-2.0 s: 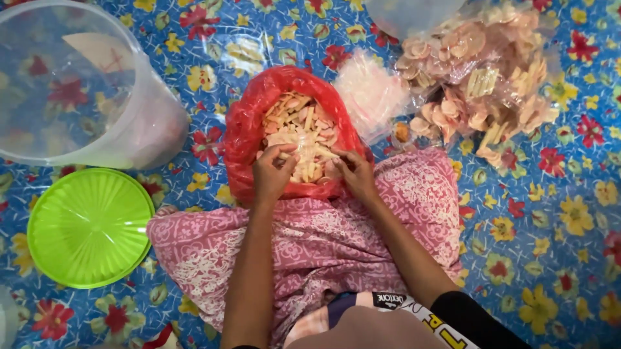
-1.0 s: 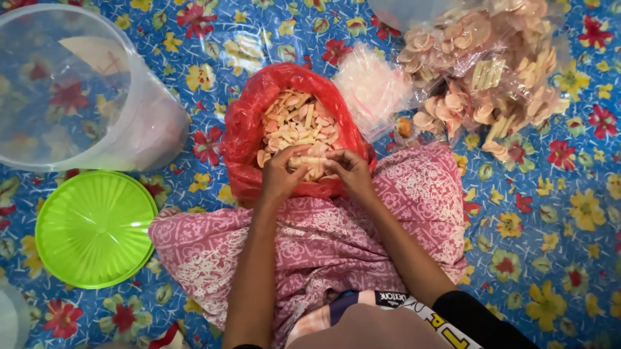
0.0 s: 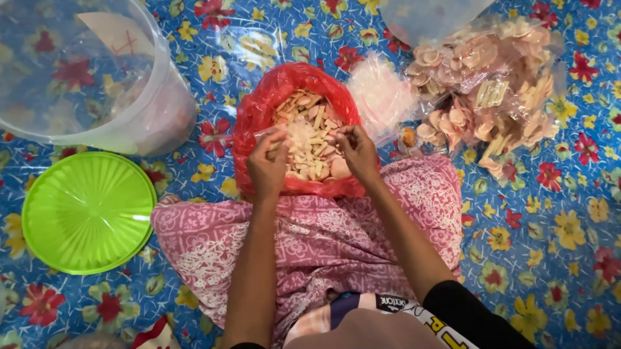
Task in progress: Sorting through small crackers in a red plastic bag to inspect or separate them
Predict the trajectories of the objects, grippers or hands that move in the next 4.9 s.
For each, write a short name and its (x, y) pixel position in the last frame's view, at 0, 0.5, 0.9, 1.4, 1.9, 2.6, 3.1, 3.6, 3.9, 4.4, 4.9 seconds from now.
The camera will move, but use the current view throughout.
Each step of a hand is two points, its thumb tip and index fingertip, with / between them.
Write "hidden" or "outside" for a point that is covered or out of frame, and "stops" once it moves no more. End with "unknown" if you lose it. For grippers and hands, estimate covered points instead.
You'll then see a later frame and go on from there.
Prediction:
small clear bag of stick crackers: (294, 139) (297, 133) (308, 143) (317, 154) (312, 153) (319, 160) (316, 162) (326, 175) (324, 178) (320, 183) (331, 185)
left hand: (285, 145)/(282, 134) (288, 139)/(284, 129) (298, 144)/(295, 131) (316, 165)/(315, 142) (316, 167)/(298, 126) (317, 167)/(314, 150) (318, 152)/(313, 134) (325, 172)/(319, 164) (322, 171)/(321, 159) (323, 174)/(319, 169) (331, 178)/(323, 171)
right hand: (337, 135)/(338, 131) (316, 149)/(314, 140) (332, 148)/(332, 139) (337, 156)/(335, 149) (335, 151)/(336, 146) (328, 153)/(329, 145) (322, 156)/(324, 149) (330, 155)/(330, 145) (332, 157)/(331, 148) (326, 173)/(328, 168) (339, 178)/(341, 178)

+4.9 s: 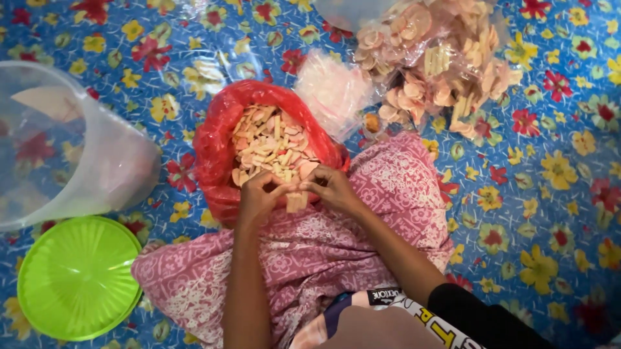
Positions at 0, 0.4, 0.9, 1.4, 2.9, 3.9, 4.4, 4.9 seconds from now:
small clear bag of stick crackers: (296, 196) (396, 146) (527, 52) hidden hidden hidden hidden hidden
left hand: (294, 188)/(285, 183) (278, 170)/(274, 165) (277, 171)/(276, 168) (270, 172)/(266, 167) (273, 173)/(271, 170) stops
right hand: (301, 186)/(304, 186) (416, 144)/(415, 147) (532, 68)/(539, 56) (372, 120)/(371, 111) (341, 123)/(352, 118) (342, 123)/(352, 122) (341, 109)/(352, 107) (351, 140)/(346, 105)

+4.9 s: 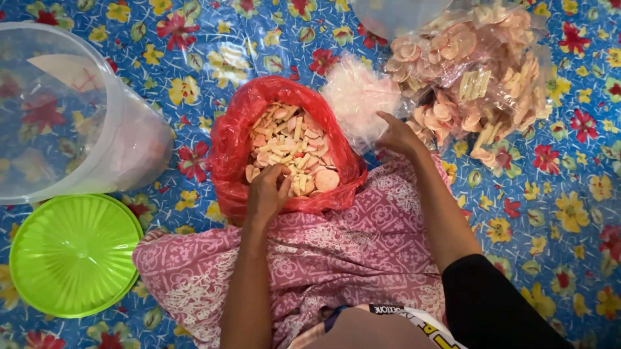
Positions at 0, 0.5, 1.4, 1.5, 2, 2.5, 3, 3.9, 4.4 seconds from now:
small clear bag for round crackers: hidden (395, 120) (406, 104) (380, 122) (309, 168) (316, 179) (304, 188) stops
left hand: (291, 180)/(289, 174) (290, 183)/(288, 178) (287, 185)/(287, 181) (290, 184)/(290, 178) (291, 180)/(275, 150) (285, 174)/(278, 157) (300, 184)/(299, 182) (292, 192)/(294, 182) (304, 200)/(297, 178)
right hand: (372, 151)/(372, 115) (401, 127)/(416, 104) (413, 100)/(421, 111) (384, 123)/(389, 130) (331, 163)/(331, 160) (320, 179)/(321, 175) (302, 189)/(306, 186) (318, 206)/(320, 187) (314, 198)/(311, 196)

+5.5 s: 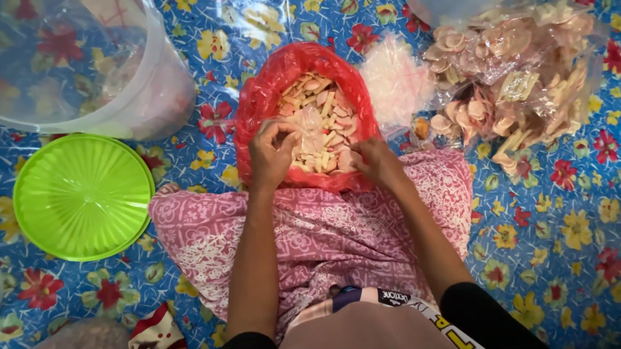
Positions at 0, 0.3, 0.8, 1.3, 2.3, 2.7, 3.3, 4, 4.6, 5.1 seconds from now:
small clear bag for round crackers: (307, 129) (316, 140) (325, 155) (327, 154) (331, 150) (332, 147) (337, 151) (327, 148) (322, 137) (298, 118)
round pink cracker: (347, 161) (350, 163) (346, 155) (341, 159) (336, 153) (339, 152) (340, 151) (326, 151) (314, 142) (287, 125)
left hand: (300, 134)/(297, 132) (308, 142)/(304, 139) (318, 155)/(316, 152) (328, 166)/(315, 124) (335, 160)/(319, 112) (329, 158)/(318, 122) (325, 156)/(323, 149) (318, 151)/(310, 130) (319, 154)/(314, 126) (291, 133)/(277, 116)
right hand: (353, 163)/(350, 149) (353, 164)/(356, 154) (357, 157)/(362, 148) (350, 159)/(354, 151) (345, 148)/(349, 145) (356, 140)/(359, 139) (354, 149)/(369, 139) (340, 155)/(360, 133) (336, 140)/(345, 112) (334, 116)/(341, 94)

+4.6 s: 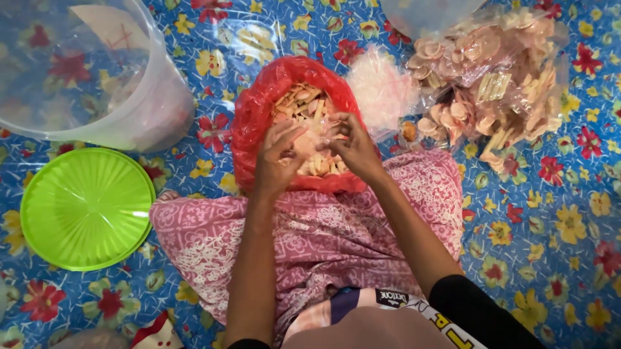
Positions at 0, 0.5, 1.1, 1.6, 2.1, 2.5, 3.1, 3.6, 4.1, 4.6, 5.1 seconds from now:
small clear bag for round crackers: (312, 139) (289, 122) (296, 130) (308, 142) (315, 152) (319, 151) (325, 153) (320, 164) (319, 165) (324, 170) (330, 179)
round pink cracker: (305, 143) (279, 129) (282, 132) (300, 145) (306, 153) hidden hidden hidden hidden hidden hidden
round pink cracker: hidden (333, 152) (339, 154) (337, 145) (329, 151) (323, 149) (327, 156) (319, 170) (318, 171) (325, 177) (330, 186)
left hand: (310, 154)/(303, 127) (283, 136)/(270, 121) (294, 143)/(284, 127) (303, 152)/(296, 136) (313, 161)/(306, 138) (315, 161)/(309, 136) (309, 146)/(301, 124) (318, 152)/(316, 143) (317, 150)/(315, 145) (325, 158)/(322, 153) (331, 165)/(325, 165)
right hand: (326, 141)/(333, 115) (323, 119)/(328, 98) (341, 165)/(343, 155) (344, 153)/(345, 147) (338, 160)/(339, 154) (332, 156)/(341, 145) (345, 148)/(359, 131) (327, 156)/(333, 130) (328, 159)/(329, 152) (333, 164)/(333, 160) (338, 174)/(340, 173)

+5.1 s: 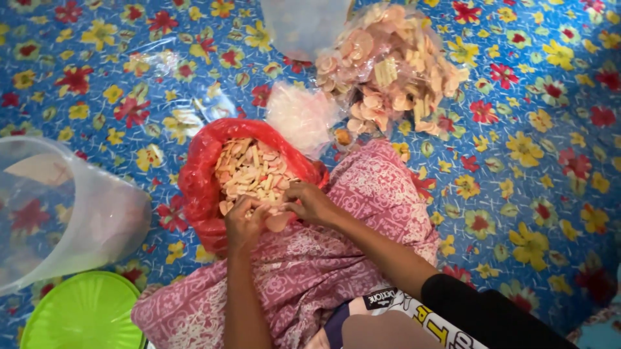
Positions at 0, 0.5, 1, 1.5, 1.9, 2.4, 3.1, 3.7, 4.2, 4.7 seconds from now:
small clear bag for round crackers: (277, 215) (319, 171) (479, 41) hidden hidden hidden hidden hidden hidden hidden
small empty clear bag: hidden hidden hidden hidden hidden hidden hidden hidden (295, 167) (273, 197)
round pink cracker: (277, 222) (317, 174) (479, 42) hidden hidden hidden hidden hidden hidden hidden
left hand: (269, 204)/(264, 206) (257, 199)/(255, 194) (261, 197)/(261, 193) (246, 197)/(242, 191) (227, 199)/(225, 194) (232, 201)/(229, 196) (248, 201)/(247, 196) (249, 198)/(248, 193) (261, 196)/(247, 185) (240, 205)/(243, 201)
right hand: (283, 208)/(285, 205) (334, 171)/(330, 173) (483, 59)/(483, 52) (351, 129)/(345, 123) (282, 192)/(275, 187) (285, 159)/(283, 156) (312, 143)/(316, 121) (311, 137)/(320, 127) (302, 163)/(310, 161) (291, 181)/(292, 182)

